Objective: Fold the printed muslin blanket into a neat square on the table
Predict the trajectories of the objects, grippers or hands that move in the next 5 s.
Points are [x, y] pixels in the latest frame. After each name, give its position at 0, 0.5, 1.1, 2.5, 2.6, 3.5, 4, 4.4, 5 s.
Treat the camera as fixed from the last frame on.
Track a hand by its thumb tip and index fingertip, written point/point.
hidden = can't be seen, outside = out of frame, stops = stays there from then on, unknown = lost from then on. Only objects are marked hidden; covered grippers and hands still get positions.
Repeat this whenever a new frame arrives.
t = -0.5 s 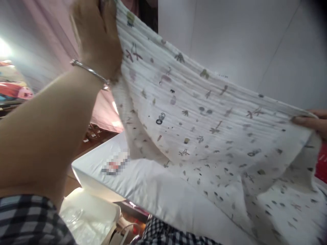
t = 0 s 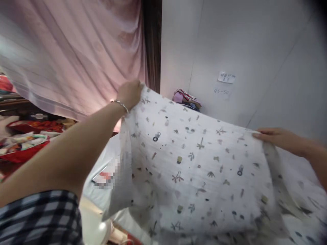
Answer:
white printed muslin blanket: [204, 174] [189, 174] [187, 171] hidden hidden [206, 192] [217, 197] [220, 183] [217, 185]
right hand: [252, 136]/[252, 137] [213, 140]/[214, 142] [211, 143]/[210, 141] unknown

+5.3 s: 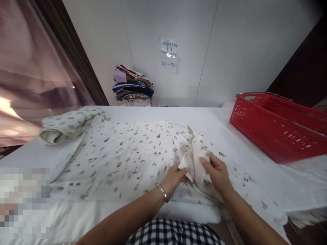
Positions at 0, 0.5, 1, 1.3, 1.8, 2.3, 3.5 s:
white printed muslin blanket: [153, 158] [152, 159] [153, 161] [152, 162] [153, 160] [179, 164] [188, 153]
left hand: [189, 166]/[190, 166] [193, 170]/[188, 169] [192, 169]/[191, 173] [188, 166]/[189, 173] [194, 178]/[196, 175] [182, 154]/[182, 152] [190, 127]/[190, 128]
right hand: [203, 159]/[203, 161] [200, 172]/[196, 168] [197, 178]/[190, 169] [197, 180]/[191, 169] [230, 149]/[228, 150] [290, 102]/[290, 101] [289, 100]/[288, 100]

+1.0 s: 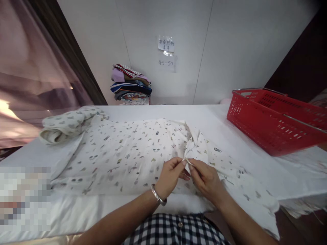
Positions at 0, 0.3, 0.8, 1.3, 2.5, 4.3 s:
white printed muslin blanket: [151, 155] [150, 156] [151, 155] [178, 160] [185, 149] [198, 151]
left hand: [188, 161]/[187, 166] [184, 159]/[186, 165] [191, 171]/[193, 168] [179, 149]/[180, 148] [188, 123]/[188, 125] [179, 95]/[181, 95]
right hand: [193, 170]/[187, 162] [193, 172]/[187, 161] [224, 142]/[222, 143] [283, 96]/[283, 95] [281, 95]/[280, 94] outside

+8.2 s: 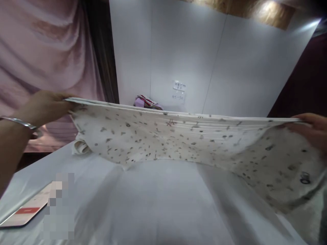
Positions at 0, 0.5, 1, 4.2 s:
white printed muslin blanket: [186, 140] [182, 124] [174, 134] hidden
right hand: [279, 126]/[279, 125] [234, 100]/[240, 102] [229, 149]/[226, 147] [181, 200]/[178, 197]

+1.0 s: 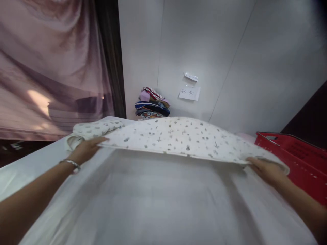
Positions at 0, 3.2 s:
right hand: [251, 164]/[246, 161] [185, 234]/[181, 227]

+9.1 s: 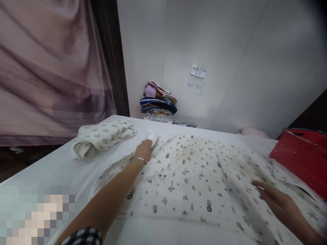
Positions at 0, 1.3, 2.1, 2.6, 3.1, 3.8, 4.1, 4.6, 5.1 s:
white printed muslin blanket: [199, 180] [177, 179] [176, 179] [175, 178] [162, 175] [162, 176] [162, 177] [161, 177] [159, 180]
left hand: [149, 147]/[151, 145] [161, 158]/[159, 158] [158, 155]/[158, 155] [156, 150]/[150, 150] [137, 151]/[134, 145] [132, 156]/[129, 153] [129, 155]/[128, 152] [126, 155]/[127, 152] [126, 155]/[124, 152]

